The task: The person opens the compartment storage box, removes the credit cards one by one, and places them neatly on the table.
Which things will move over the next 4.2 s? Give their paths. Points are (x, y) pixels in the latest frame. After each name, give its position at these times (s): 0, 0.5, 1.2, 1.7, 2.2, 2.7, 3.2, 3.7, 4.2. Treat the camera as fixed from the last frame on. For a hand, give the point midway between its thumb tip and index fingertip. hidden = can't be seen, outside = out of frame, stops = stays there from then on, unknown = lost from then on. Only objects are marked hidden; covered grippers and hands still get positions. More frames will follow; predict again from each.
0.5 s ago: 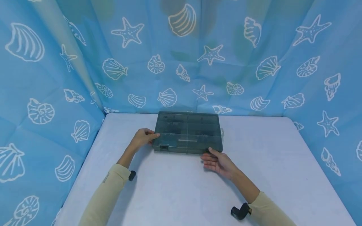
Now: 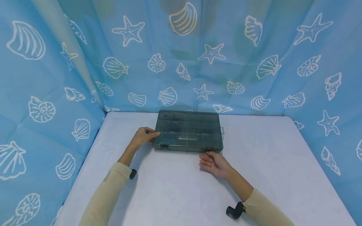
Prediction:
translucent gray compartment box with hinged lid: (188, 131) (189, 131) (189, 132) (188, 131) (187, 132) (188, 131) (189, 125) (189, 122) (188, 121)
left hand: (161, 132) (161, 132) (161, 132) (161, 133) (161, 132) (157, 121) (157, 97) (159, 93) (157, 106)
right hand: (205, 152) (167, 148) (164, 149) (170, 149) (221, 136) (224, 126) (229, 96) (226, 92) (212, 111)

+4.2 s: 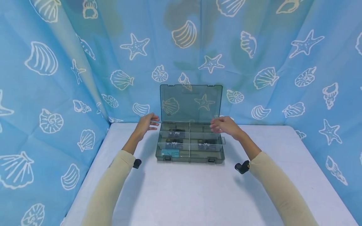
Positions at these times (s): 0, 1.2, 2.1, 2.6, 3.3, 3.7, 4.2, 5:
black VIP card: (207, 145) (198, 146) (208, 135) (232, 131) (231, 136) stops
left hand: (160, 116) (162, 140) stops
right hand: (213, 120) (204, 136) (217, 129) (241, 127) (236, 134) (200, 126) (177, 134) (177, 136)

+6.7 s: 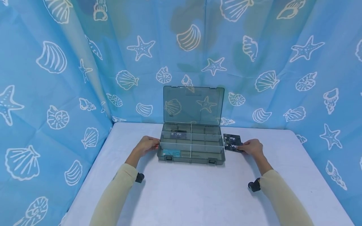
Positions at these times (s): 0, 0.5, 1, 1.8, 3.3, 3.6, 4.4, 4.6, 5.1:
black VIP card: (179, 134) (179, 134) (179, 134) (179, 134) (173, 131) (174, 128) (219, 137) (230, 145) (237, 159)
right hand: (241, 146) (240, 146) (242, 147) (216, 122) (180, 128) (183, 125) (229, 134) (240, 142) (247, 157)

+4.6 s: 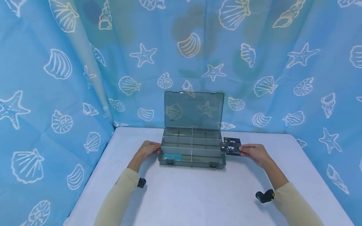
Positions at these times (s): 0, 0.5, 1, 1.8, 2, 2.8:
black VIP card: (231, 148) (237, 163) stops
right hand: (240, 146) (247, 160) (246, 161) (247, 154) unknown

